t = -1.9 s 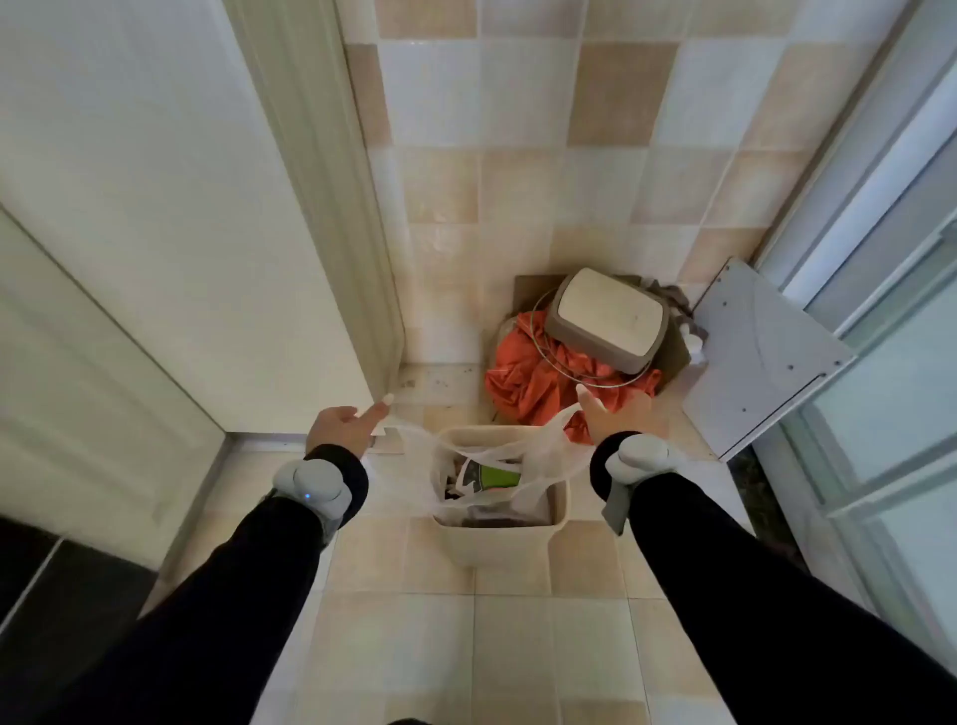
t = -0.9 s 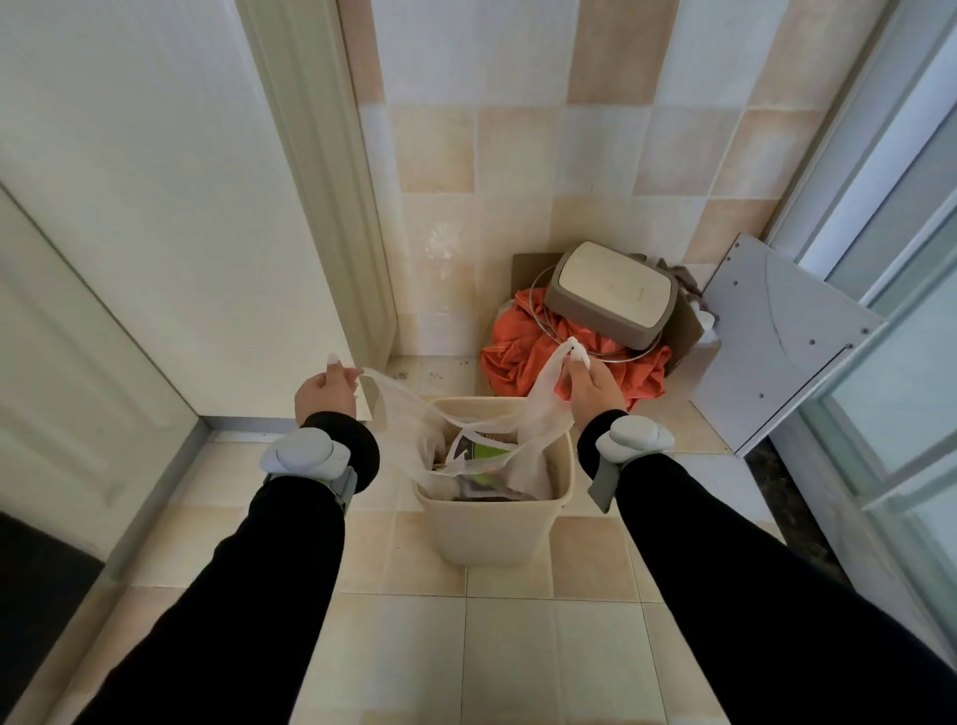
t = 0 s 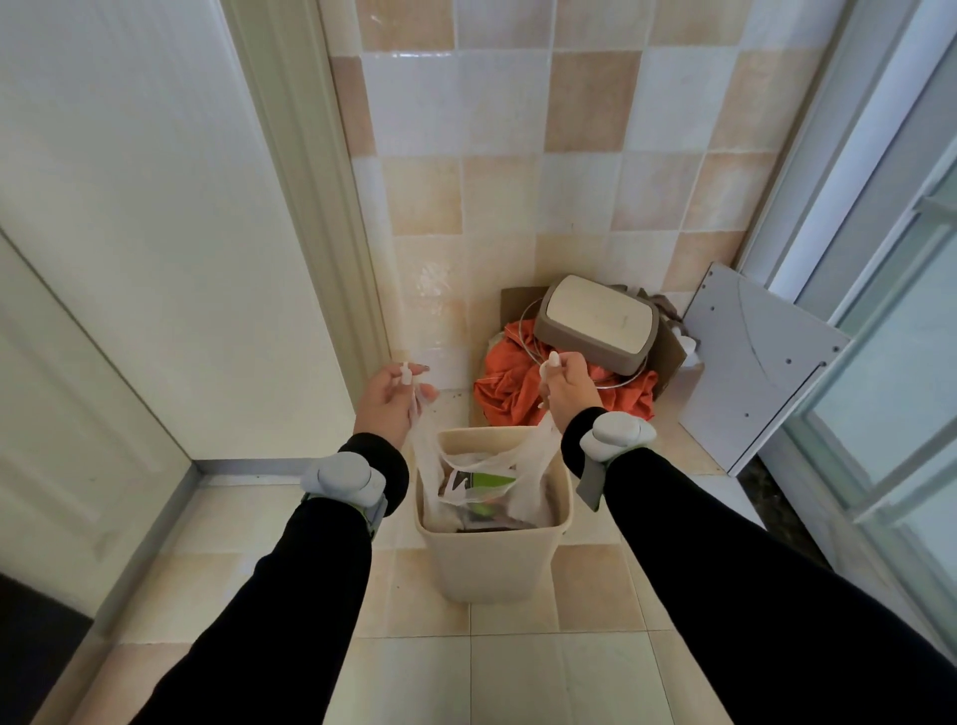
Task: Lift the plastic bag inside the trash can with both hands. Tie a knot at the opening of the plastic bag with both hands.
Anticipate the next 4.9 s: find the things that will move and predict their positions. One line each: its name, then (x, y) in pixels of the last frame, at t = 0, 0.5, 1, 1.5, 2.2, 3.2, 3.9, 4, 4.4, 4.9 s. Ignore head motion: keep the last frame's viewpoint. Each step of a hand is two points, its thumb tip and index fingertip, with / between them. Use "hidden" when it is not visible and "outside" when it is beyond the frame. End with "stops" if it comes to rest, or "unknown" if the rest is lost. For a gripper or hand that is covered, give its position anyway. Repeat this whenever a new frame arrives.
left hand: (406, 373)/(422, 375) (427, 391)/(421, 386) (473, 391)/(476, 391) (489, 397)/(496, 397) (473, 379)/(471, 382) (517, 380)/(510, 381) (452, 409)/(450, 417) (454, 395)/(449, 404) (454, 440)/(454, 444) (487, 493)/(479, 498)
right hand: (550, 354)/(546, 367) (549, 365)/(548, 381) (524, 379)/(525, 386) (494, 387)/(508, 398) (518, 410)/(508, 436) (470, 418)/(470, 442) (486, 411)/(487, 441) (491, 416)/(486, 448) (501, 424)/(496, 441) (503, 418)/(481, 441)

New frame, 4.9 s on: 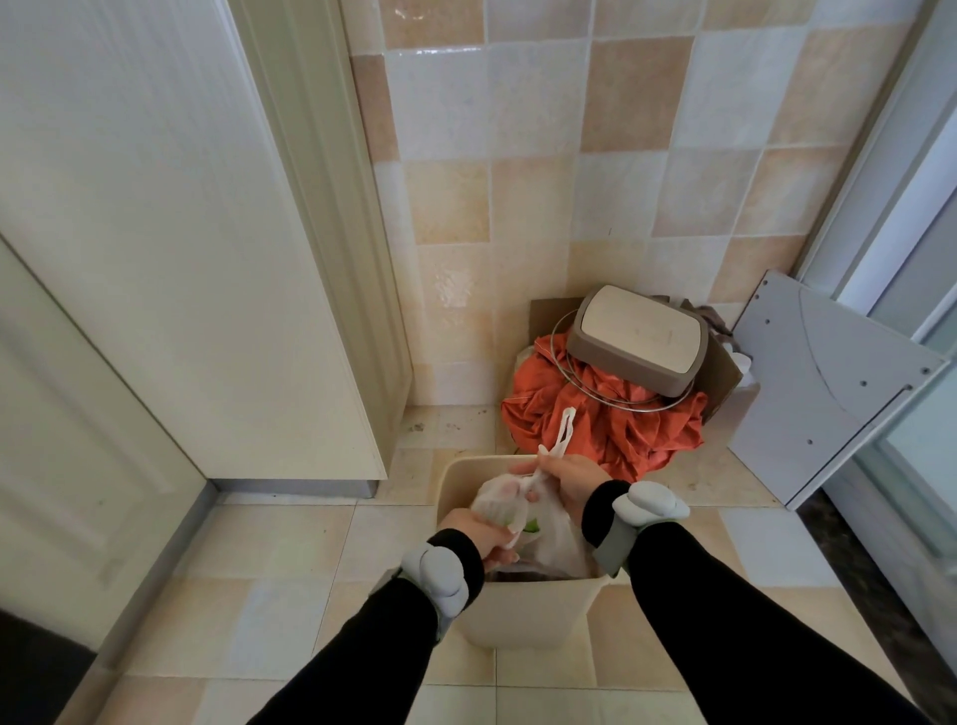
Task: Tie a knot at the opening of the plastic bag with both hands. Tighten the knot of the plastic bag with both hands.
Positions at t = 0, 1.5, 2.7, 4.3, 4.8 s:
left hand: (517, 535)/(508, 542) (497, 443)/(509, 458) (435, 472)/(438, 471) (378, 506)/(378, 489) (377, 506)/(376, 493)
right hand: (535, 449)/(511, 476) (542, 451)/(524, 474) (572, 480)/(566, 490) (634, 473)/(638, 501) (636, 481)/(633, 498)

